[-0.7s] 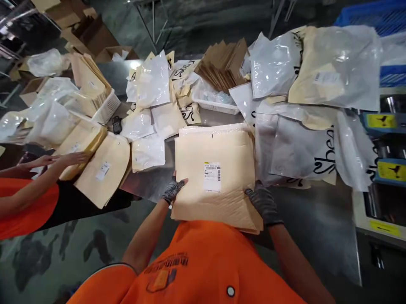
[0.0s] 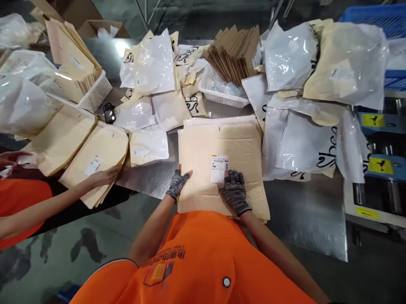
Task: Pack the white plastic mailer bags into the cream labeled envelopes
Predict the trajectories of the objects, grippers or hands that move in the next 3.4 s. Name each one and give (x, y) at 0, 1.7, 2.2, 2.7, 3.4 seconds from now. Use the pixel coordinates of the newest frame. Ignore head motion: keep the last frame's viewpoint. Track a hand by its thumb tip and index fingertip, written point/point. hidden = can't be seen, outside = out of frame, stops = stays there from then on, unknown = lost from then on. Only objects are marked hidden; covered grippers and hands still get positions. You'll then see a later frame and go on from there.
left hand: (189, 170)/(181, 164) (219, 208)/(218, 211) (222, 208)/(219, 208) stops

